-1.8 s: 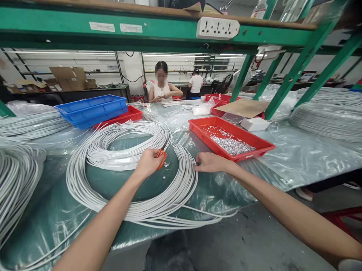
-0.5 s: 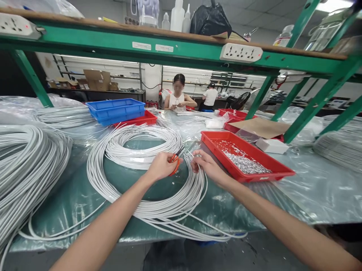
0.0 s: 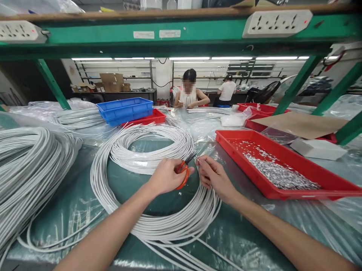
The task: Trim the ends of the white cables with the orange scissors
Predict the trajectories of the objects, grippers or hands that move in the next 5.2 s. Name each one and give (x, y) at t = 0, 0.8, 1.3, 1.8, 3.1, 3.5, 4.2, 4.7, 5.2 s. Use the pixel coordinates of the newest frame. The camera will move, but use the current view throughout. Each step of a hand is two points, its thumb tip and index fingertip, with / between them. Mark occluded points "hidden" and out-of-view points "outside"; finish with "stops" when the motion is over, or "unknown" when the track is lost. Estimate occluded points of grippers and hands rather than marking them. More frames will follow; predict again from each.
orange-handled scissors: (184, 169) (190, 176) (191, 178) (193, 181) (189, 175) stops
white cable: (218, 211) (224, 207) (224, 205) (225, 205) (224, 198) (224, 201) (224, 201) stops
left hand: (192, 170)/(177, 175) (198, 180)/(183, 182) (202, 182)/(185, 184) (205, 185)/(188, 188) (200, 177)/(188, 186) (202, 174)/(195, 188) stops
right hand: (198, 158)/(198, 164) (205, 162)/(201, 172) (206, 164)/(203, 174) (209, 166)/(206, 178) (204, 161)/(201, 167) (202, 159)/(200, 166) (199, 162)/(198, 171) (201, 159)/(199, 170) (200, 162)/(198, 170)

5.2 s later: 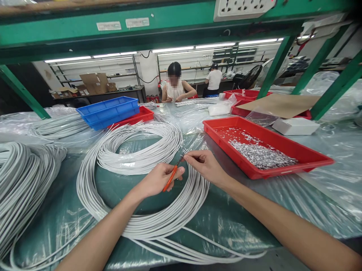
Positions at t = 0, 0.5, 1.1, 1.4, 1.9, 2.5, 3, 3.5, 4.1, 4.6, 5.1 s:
orange-handled scissors: (174, 172) (175, 173) (157, 160) (165, 164) (166, 163) (169, 167) (173, 171) (173, 172) (173, 172) (173, 175) (165, 163)
white cable: (208, 193) (206, 196) (201, 196) (203, 203) (202, 204) (205, 198) (206, 197) (206, 197) (206, 194) (206, 199) (204, 201)
left hand: (186, 169)/(181, 183) (186, 171)/(175, 182) (173, 153)/(166, 166) (182, 164)/(180, 164) (181, 164)/(180, 163) (180, 164)/(171, 173) (184, 173)/(164, 177) (185, 173)/(166, 179) (186, 172)/(176, 184) (189, 171)/(180, 187) (178, 160)/(174, 167)
right hand: (184, 156)/(183, 164) (184, 155)/(185, 164) (183, 155)/(180, 162) (181, 159)/(181, 171) (180, 161)/(181, 169) (186, 154)/(184, 160) (185, 155)/(184, 161) (185, 156)/(184, 161) (183, 157)/(185, 162) (187, 158)/(187, 163) (181, 159)/(181, 167)

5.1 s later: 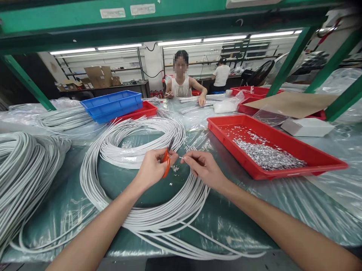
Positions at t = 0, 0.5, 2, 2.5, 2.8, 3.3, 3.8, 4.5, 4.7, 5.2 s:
orange-handled scissors: (167, 158) (172, 163) (170, 165) (170, 160) (171, 159) (173, 164) (172, 163) (170, 161) (168, 157) (171, 163)
white cable: (205, 199) (206, 201) (205, 199) (209, 191) (234, 218) outside outside stops
white cable: hidden hidden hidden hidden hidden hidden (209, 194) (213, 200) (203, 195) (208, 193)
left hand: (181, 156)/(176, 163) (178, 169)/(177, 170) (182, 169)/(172, 175) (169, 162)/(166, 167) (171, 162)/(167, 166) (173, 164)/(169, 170) (171, 163)/(167, 169) (169, 161)/(163, 166) (169, 158)/(163, 164) (178, 157)/(169, 167)
right hand: (184, 155)/(183, 163) (183, 164)/(183, 170) (186, 158)/(184, 161) (190, 146)/(191, 151) (262, 161)/(260, 166) (258, 252)/outside (209, 172)/(215, 174) (205, 163)/(210, 168) (185, 154)/(190, 159) (187, 151)/(186, 157)

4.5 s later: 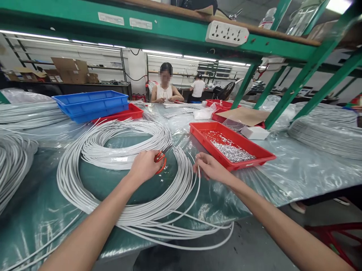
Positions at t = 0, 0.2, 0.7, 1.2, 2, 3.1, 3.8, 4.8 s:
orange-handled scissors: (162, 159) (160, 156) (163, 160) (168, 165) (169, 166) (168, 166) (168, 167) (164, 157)
white cable: (198, 190) (191, 185) (196, 182) (195, 184) (195, 181) (195, 184) (197, 182) (192, 185)
left hand: (160, 159)/(155, 164) (160, 156)/(155, 162) (170, 154)/(161, 164) (175, 164)/(162, 171) (176, 166)/(163, 173) (179, 164)/(173, 175) (179, 164)/(172, 177) (178, 157)/(174, 156)
right hand: (191, 159)/(194, 163) (176, 151)/(179, 156) (178, 148)/(177, 154) (178, 151)/(178, 159) (179, 153)/(177, 161) (179, 152)/(179, 157) (178, 153)/(178, 157) (177, 154)/(176, 163)

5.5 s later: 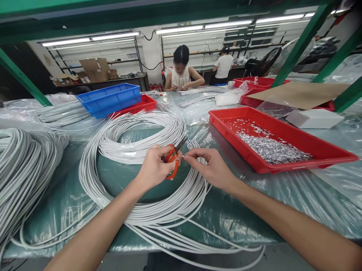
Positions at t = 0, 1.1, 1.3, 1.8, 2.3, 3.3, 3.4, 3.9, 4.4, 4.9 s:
orange-handled scissors: (174, 156) (177, 164) (177, 164) (176, 165) (178, 166) (173, 157) stops
white cable: (205, 193) (209, 189) (209, 189) (212, 186) (210, 190) (206, 193) (206, 194) (208, 195) (205, 200) (205, 200)
left hand: (183, 156)/(177, 164) (185, 167)/(168, 170) (186, 167)/(168, 172) (187, 166)/(170, 176) (191, 166)/(183, 181) (183, 159)/(179, 165) (182, 159)/(175, 168) (179, 160)/(176, 165) (180, 160)/(174, 164) (183, 157)/(174, 164)
right hand: (184, 157)/(185, 164) (190, 149)/(188, 157) (189, 150)/(188, 158) (188, 152)/(187, 159) (192, 151)/(190, 153) (185, 156)/(184, 167) (184, 156)/(184, 167) (185, 159)/(181, 164) (184, 159)/(183, 167) (183, 158)/(183, 167)

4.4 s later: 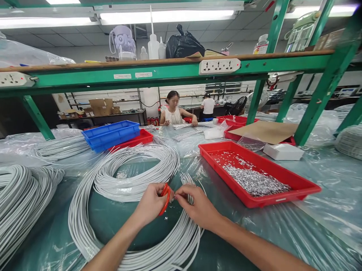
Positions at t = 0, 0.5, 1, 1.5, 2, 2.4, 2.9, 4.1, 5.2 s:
white cable: (199, 241) (198, 241) (199, 243) (197, 238) (195, 240) (196, 233) (196, 235) (202, 229) outside
left hand: (174, 195)/(168, 200) (176, 192)/(168, 199) (175, 196)/(166, 201) (173, 195)/(165, 201) (174, 192)/(163, 201) (176, 189)/(175, 187) (179, 193)/(176, 193) (163, 194)/(160, 199) (164, 190)/(160, 197)
right hand: (177, 194)/(176, 203) (176, 193)/(176, 202) (176, 198)/(173, 202) (175, 196)/(173, 198) (177, 196)/(174, 197) (179, 189)/(179, 197) (178, 189)/(178, 198) (182, 182)/(181, 189) outside

